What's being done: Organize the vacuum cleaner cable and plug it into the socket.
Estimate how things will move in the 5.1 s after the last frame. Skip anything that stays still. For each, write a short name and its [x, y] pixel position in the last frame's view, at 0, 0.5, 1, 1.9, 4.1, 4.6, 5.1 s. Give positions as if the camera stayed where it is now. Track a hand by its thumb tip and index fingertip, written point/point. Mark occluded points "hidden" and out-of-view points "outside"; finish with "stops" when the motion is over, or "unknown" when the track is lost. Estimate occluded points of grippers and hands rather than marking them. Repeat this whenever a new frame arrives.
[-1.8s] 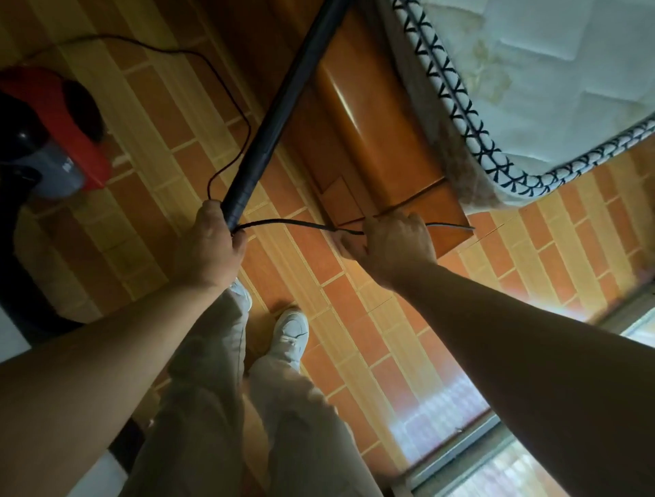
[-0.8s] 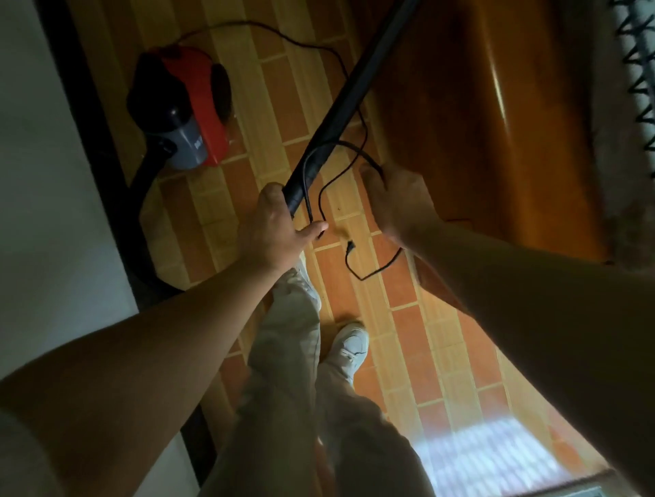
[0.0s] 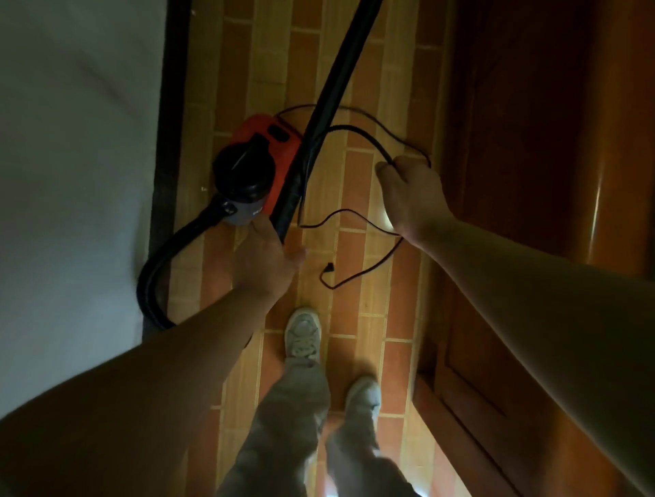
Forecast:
black vacuum wand with hose: [323, 118] [304, 138] [304, 162] [303, 173] hidden [64, 37] [7, 67]
black power cord with plug: [358, 131] [359, 145] [340, 164] [363, 214] [211, 145] [229, 201] [194, 222]
left hand: [307, 244]/[268, 218] [287, 234]/[270, 222] [300, 236]/[290, 232] [293, 237]/[288, 236] unknown
right hand: [383, 163]/[385, 189] [389, 162]/[395, 173] [365, 174]/[373, 176] [294, 250]/[293, 234] outside outside outside

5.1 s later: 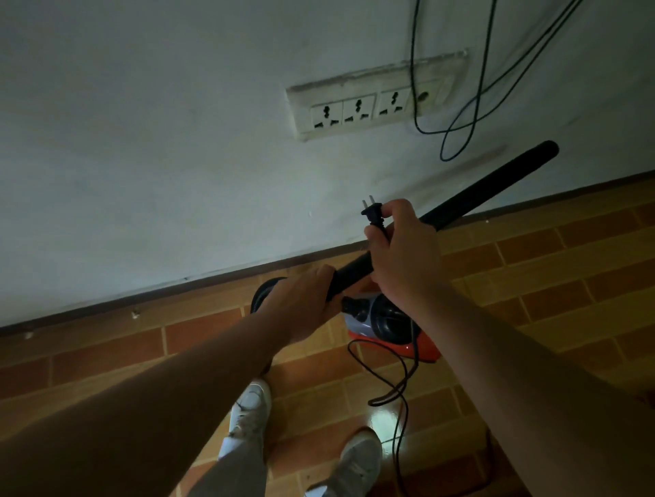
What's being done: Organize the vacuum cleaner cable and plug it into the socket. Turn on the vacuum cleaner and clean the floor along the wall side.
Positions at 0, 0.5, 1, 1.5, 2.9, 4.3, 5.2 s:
black vacuum wand with hose: [438, 218] [442, 257] [442, 244] [430, 207] [421, 182] [421, 199] [361, 258]
black power cord with plug: [401, 384] [391, 394] [391, 392] [385, 372] [359, 351] [339, 341] [343, 351]
left hand: [343, 291]/[336, 280] [314, 307]/[323, 283] [346, 298]/[349, 269] [327, 283]/[338, 233] [330, 257]/[326, 230] [330, 268]/[335, 229] [295, 323]/[294, 284]
right hand: [370, 222]/[378, 207] [379, 260]/[385, 248] [363, 258]/[368, 247] [353, 203]/[358, 194] [338, 149]/[339, 148] [328, 129]/[331, 142] [400, 318]/[401, 311]

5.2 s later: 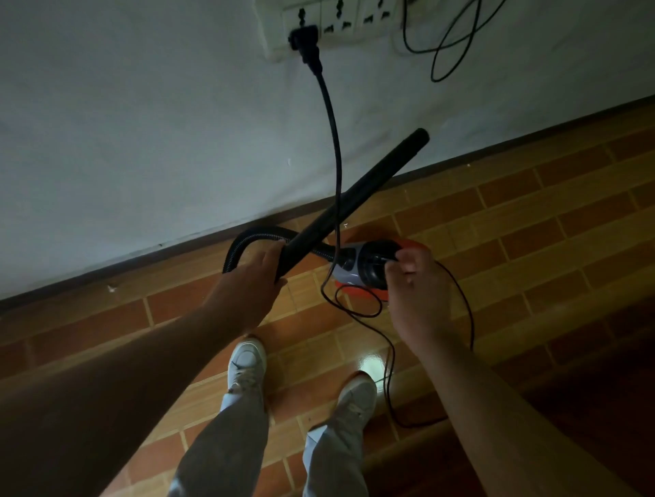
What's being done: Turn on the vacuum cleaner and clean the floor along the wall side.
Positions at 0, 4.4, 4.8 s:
black vacuum wand with hose: [348, 203] [335, 239] [331, 246]
left hand: [285, 276]/[279, 236] [313, 288]/[306, 276] [308, 295]/[299, 274]
right hand: [394, 260]/[394, 252] [399, 272]/[409, 252] [357, 284]/[361, 240]

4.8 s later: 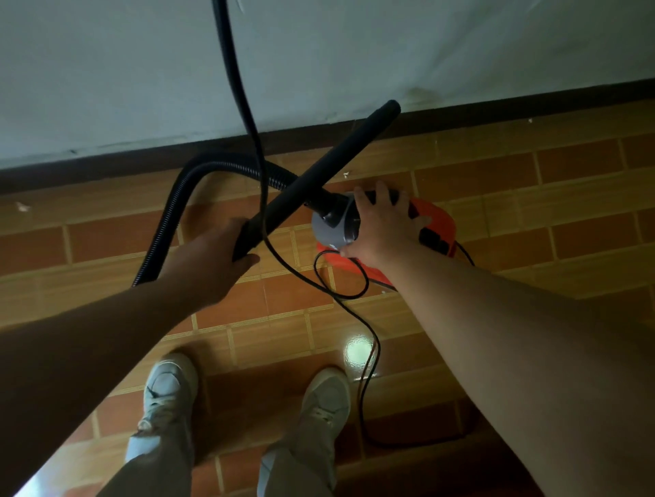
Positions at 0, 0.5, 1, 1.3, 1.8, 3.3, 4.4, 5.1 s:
red and black vacuum cleaner body: [384, 231] [396, 267] [409, 297] [425, 288] stops
black vacuum wand with hose: [307, 184] [310, 201] [309, 243] [281, 220] [196, 212] outside outside [9, 300]
left hand: [257, 253]/[251, 221] [259, 275]/[251, 248] [262, 320]/[255, 288] [243, 312]/[234, 279] [188, 326]/[176, 302] outside outside [18, 307]/[14, 286]
right hand: [341, 252]/[358, 188] [370, 295]/[367, 243] [387, 352]/[381, 289] [258, 349]/[261, 337] [168, 241]/[198, 235] outside outside/[16, 370] [12, 334]/[42, 341]

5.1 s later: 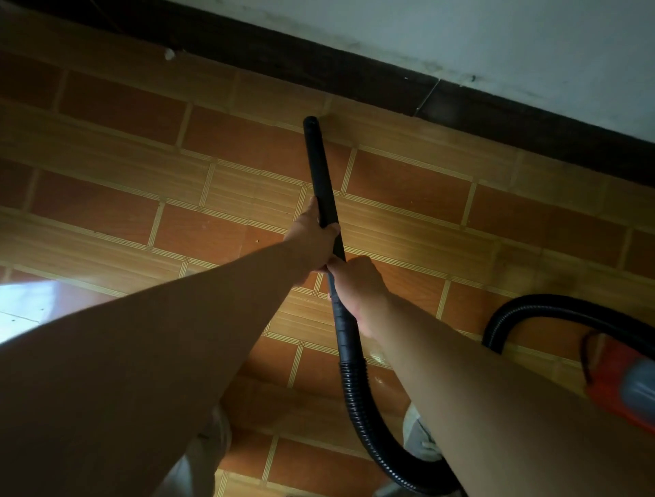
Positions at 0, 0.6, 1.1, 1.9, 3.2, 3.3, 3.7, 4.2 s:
black vacuum wand with hose: [327, 215] [332, 213] [260, 210] [183, 166] [183, 119] [188, 120] [169, 131] [118, 112]
left hand: [336, 228]/[325, 200] [340, 229]/[327, 197] [272, 221]/[243, 187] [193, 183]/[166, 141] unknown
right hand: [327, 257]/[332, 274] [341, 249]/[336, 240] [265, 233]/[255, 220] [191, 190]/[191, 175] [186, 139]/[198, 120] [185, 136]/[194, 118] [164, 144]/[172, 125] [112, 122]/[117, 100]

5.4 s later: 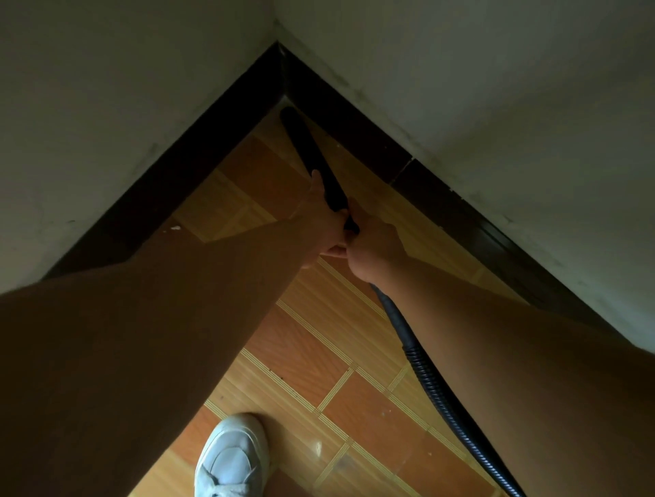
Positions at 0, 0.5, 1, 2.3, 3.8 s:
black vacuum wand with hose: [340, 205] [334, 192] [337, 227] [273, 364] [204, 386]
right hand: [345, 231]/[349, 195] [333, 216]/[337, 187] [343, 239]/[341, 220] [275, 389]/[270, 352] [217, 407]/[207, 370]

